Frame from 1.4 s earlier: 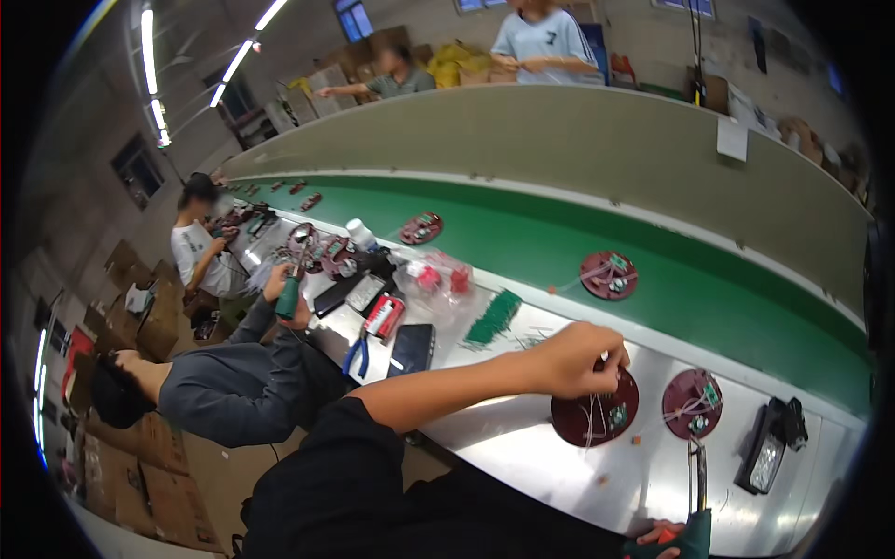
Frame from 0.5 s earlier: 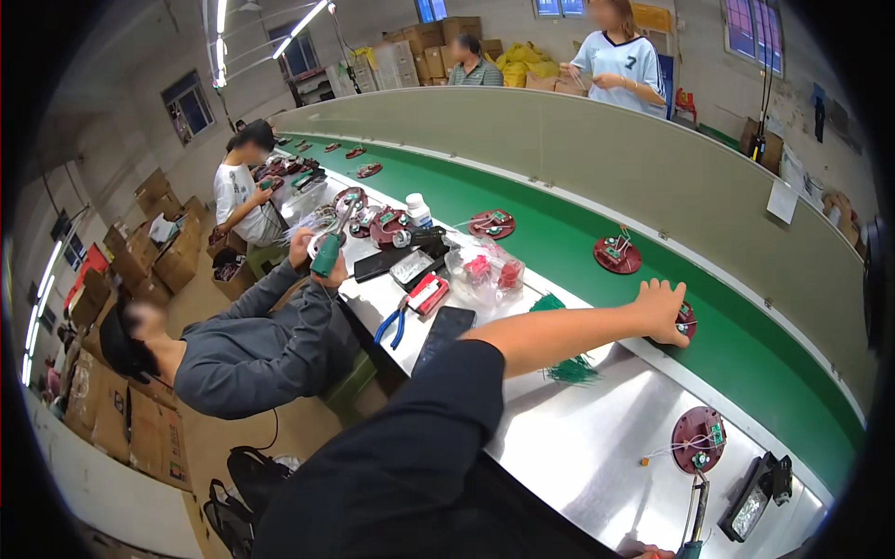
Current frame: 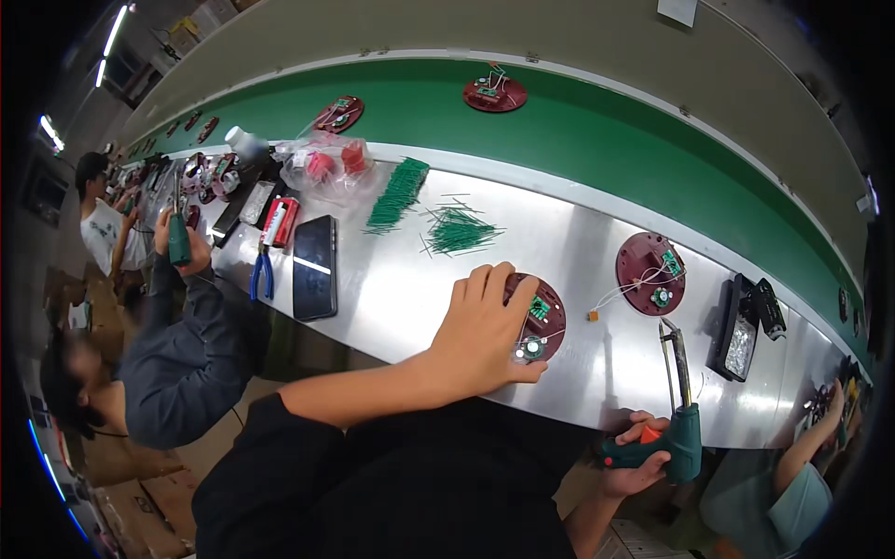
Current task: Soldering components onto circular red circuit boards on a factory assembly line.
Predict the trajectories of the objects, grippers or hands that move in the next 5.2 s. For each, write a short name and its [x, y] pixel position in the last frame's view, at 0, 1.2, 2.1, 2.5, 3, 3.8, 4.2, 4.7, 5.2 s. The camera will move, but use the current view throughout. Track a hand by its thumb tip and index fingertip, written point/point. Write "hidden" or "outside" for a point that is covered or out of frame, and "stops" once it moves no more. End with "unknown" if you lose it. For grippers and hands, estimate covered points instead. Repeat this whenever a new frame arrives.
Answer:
teal soldering gun: [677, 436] [667, 435] [676, 433] [677, 428] [677, 424] [653, 441] [612, 428] [602, 425] [614, 424]
round red circuit board: [531, 319] [519, 322] [519, 322] [519, 322] [519, 322] [531, 334] stops
round red circuit board: [338, 115] [391, 105] [582, 231] stops
left hand: [538, 367]/[534, 288] [393, 102]/[367, 93] [472, 238]/[473, 230] [478, 232]/[479, 226] [509, 238]/[509, 230] [531, 298]/[527, 289] [527, 306]/[527, 297] stops
right hand: [666, 458]/[656, 421] [656, 456]/[637, 418] [665, 454]/[648, 419] [666, 446]/[649, 413] [666, 440]/[651, 410] [637, 463]/[627, 420] [582, 447]/[582, 415] [567, 440]/[579, 411] [588, 447]/[591, 407]

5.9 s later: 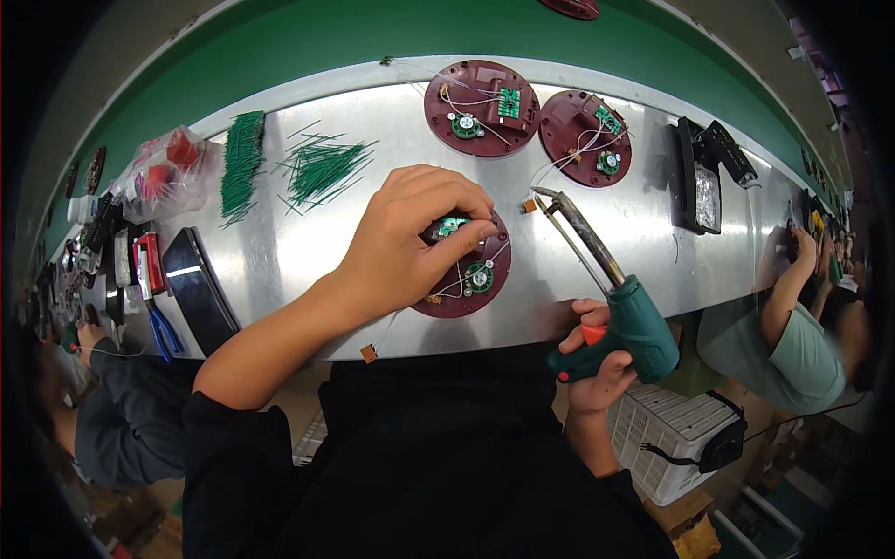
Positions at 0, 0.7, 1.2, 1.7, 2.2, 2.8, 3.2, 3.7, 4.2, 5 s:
teal soldering gun: [635, 321] [618, 347] [603, 337] [603, 336] [623, 334] [625, 333] [600, 330] [585, 336] [610, 335] [621, 334]
round red circuit board: [467, 268] [471, 276] [471, 276] [464, 276] [463, 278] [464, 289] [462, 294] [451, 288] stops
left hand: [484, 232]/[473, 222] [474, 245]/[457, 241] [472, 245]/[454, 241] [473, 245]/[456, 241] [470, 246]/[450, 241] [452, 252]/[434, 244] stops
right hand: [626, 364]/[592, 308] [598, 380]/[570, 331] [584, 363]/[562, 332] [579, 367]/[564, 328] [608, 380]/[578, 318] [616, 376]/[582, 317] [577, 362]/[564, 322] [552, 374]/[553, 326] [592, 372]/[565, 322] [607, 378]/[573, 317]

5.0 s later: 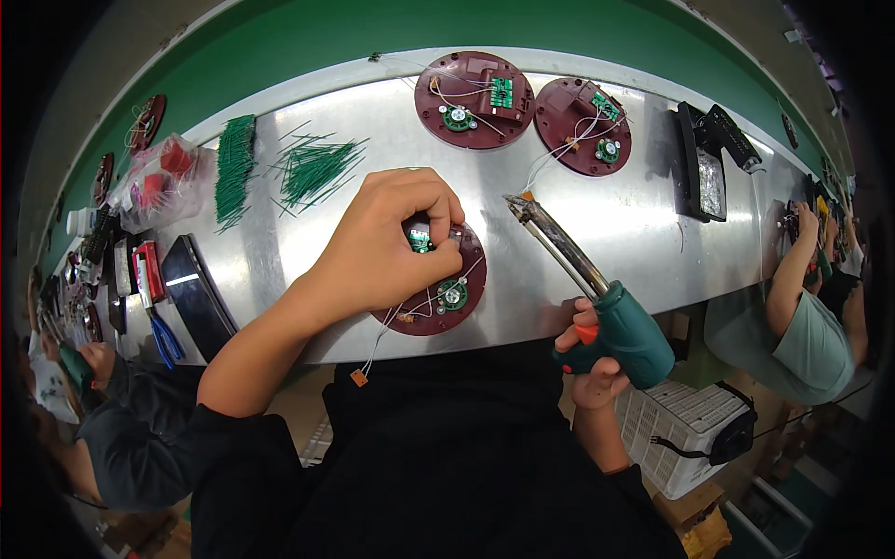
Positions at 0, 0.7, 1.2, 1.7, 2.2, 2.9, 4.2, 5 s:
teal soldering gun: [626, 328] [631, 317] [645, 313] [651, 321] [673, 324] [601, 289] [609, 344] [608, 343]
round red circuit board: [442, 285] [438, 277] [321, 190] outside stops
round red circuit board: [474, 99] [474, 99] [474, 99] [486, 101] [451, 182] [447, 274] [457, 282] [456, 282]
left hand: [447, 249]/[424, 238] [439, 271]/[425, 217] [376, 225]/[351, 93] [470, 125]/[474, 35] [471, 197]/[418, 111] [406, 222]/[381, 214] [451, 237]/[450, 227] [440, 236]/[439, 227]
right hand: [613, 375]/[576, 312] [625, 366]/[583, 300] [636, 354]/[610, 295] [651, 361]/[614, 308] [671, 360]/[644, 304] [591, 336]/[551, 277] [590, 376]/[567, 330] [584, 376]/[569, 322]

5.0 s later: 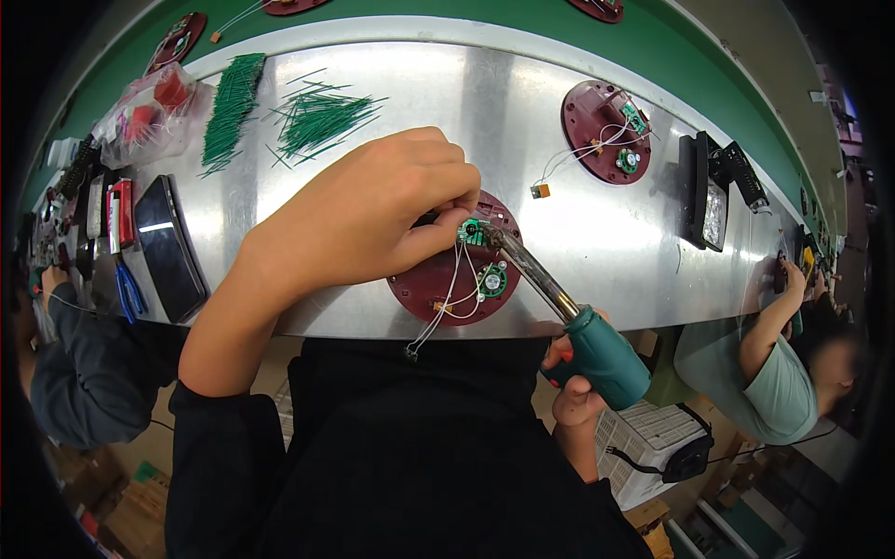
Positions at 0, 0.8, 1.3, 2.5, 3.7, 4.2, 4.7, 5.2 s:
teal soldering gun: [600, 351] [605, 349] [612, 342] [637, 357] [632, 353] [624, 339] [640, 331] [644, 330]
round red circuit board: [459, 266] [458, 268] [441, 260] [525, 277] [580, 270] [638, 303] [666, 202] hidden
round red circuit board: [178, 42] [178, 42] [178, 42] [178, 42] [178, 42] [178, 42] [178, 42] outside
left hand: [450, 214]/[451, 204] [456, 220]/[458, 209] [450, 216]/[449, 205] [486, 249]/[479, 240] [477, 253]/[469, 243] [474, 245]/[468, 238] [439, 80]/[431, 83] outside
right hand: [576, 381]/[560, 323] [580, 380]/[557, 340] [593, 392]/[570, 322] [623, 391]/[594, 319] [609, 387]/[577, 338] [611, 380]/[577, 318] [635, 363]/[605, 314] [635, 359]/[611, 316]

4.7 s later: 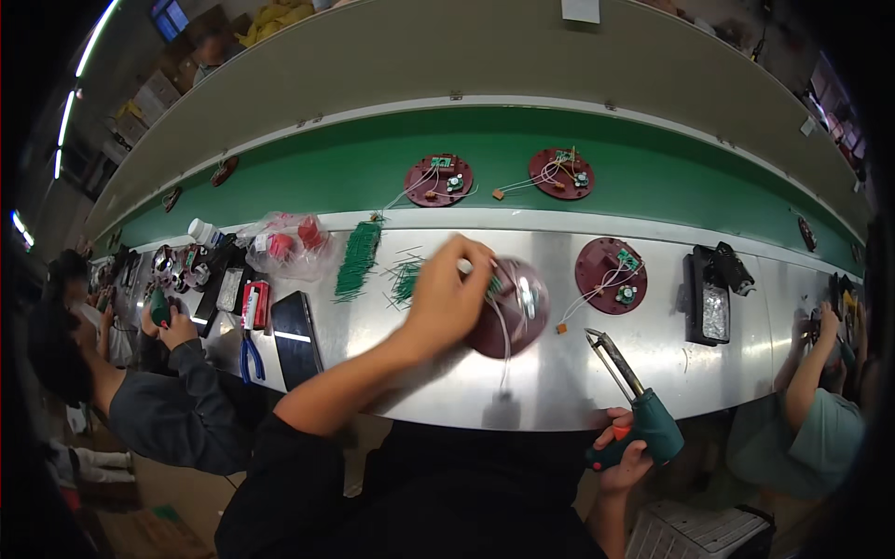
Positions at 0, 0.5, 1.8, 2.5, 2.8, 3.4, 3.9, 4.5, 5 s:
teal soldering gun: [650, 422] [653, 420] [667, 417] [665, 419] [664, 419] [663, 420] [654, 415] [624, 384] [645, 423]
round red circuit board: [505, 307] [555, 138] stops
round red circuit board: [438, 180] [465, 178] [516, 349] stops
left hand: [487, 258]/[483, 259] [486, 169]/[454, 146] [521, 337]/[499, 258] [453, 294]/[422, 245] [452, 270]/[436, 219] [458, 306]/[449, 286] [478, 306]/[469, 300] [512, 345]/[512, 336] [521, 339]/[523, 313]
right hand: [644, 446]/[623, 415] [644, 443]/[626, 415] [668, 437]/[638, 417] [665, 439]/[637, 420] [664, 439]/[636, 419] [661, 439]/[636, 414] [648, 439]/[623, 409] [620, 407]/[593, 382] [629, 451]/[614, 416]

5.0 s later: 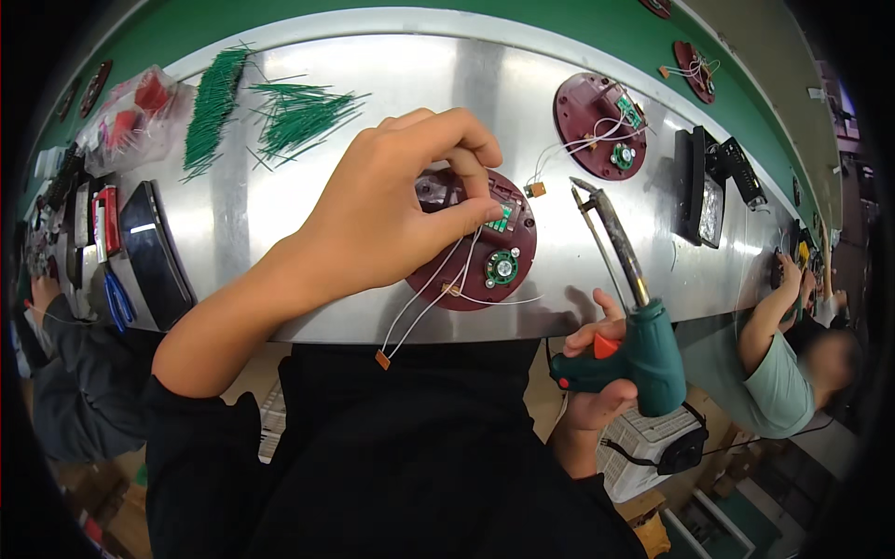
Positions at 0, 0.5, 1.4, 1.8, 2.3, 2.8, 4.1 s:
teal soldering gun: [647, 349] [602, 360] [593, 354] [593, 354] [617, 351] [629, 345] [643, 353]
left hand: [482, 208]/[488, 167] [477, 219]/[496, 150] [472, 216]/[488, 148] [464, 215]/[493, 148] [467, 214]/[492, 154] [475, 222]/[497, 186] [485, 225]/[485, 204]
right hand: [637, 396]/[597, 322] [578, 394]/[548, 356] [569, 392]/[544, 343] [563, 389]/[543, 346] [597, 401]/[561, 328] [618, 394]/[578, 319] [637, 402]/[591, 316]

